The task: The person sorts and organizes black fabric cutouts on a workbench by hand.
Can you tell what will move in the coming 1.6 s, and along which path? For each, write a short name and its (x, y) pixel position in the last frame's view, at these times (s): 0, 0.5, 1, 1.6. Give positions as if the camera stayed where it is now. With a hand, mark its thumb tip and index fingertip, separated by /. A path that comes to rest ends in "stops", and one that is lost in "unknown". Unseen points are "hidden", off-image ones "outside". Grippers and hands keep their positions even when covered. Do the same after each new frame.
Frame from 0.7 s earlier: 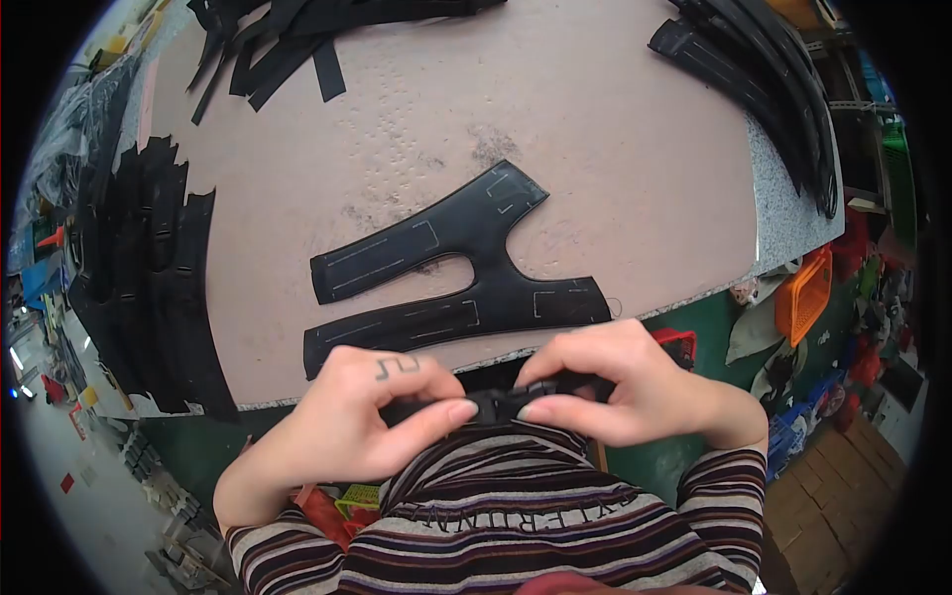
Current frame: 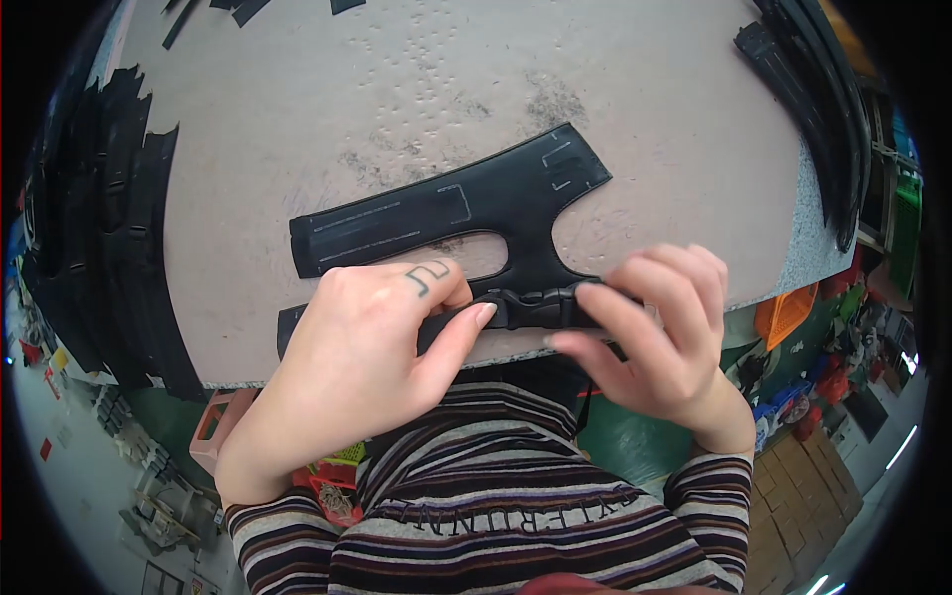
black webbing strap with buckle: (513, 309) (481, 309) (454, 312) (410, 316)
left hand: (469, 312)/(441, 313) (393, 334)/(367, 340) (352, 317)/(333, 324) (297, 331)/(275, 341)
right hand: (565, 333)/(595, 295) (530, 358)/(529, 345) (466, 367)/(442, 305) (441, 381)/(369, 318)

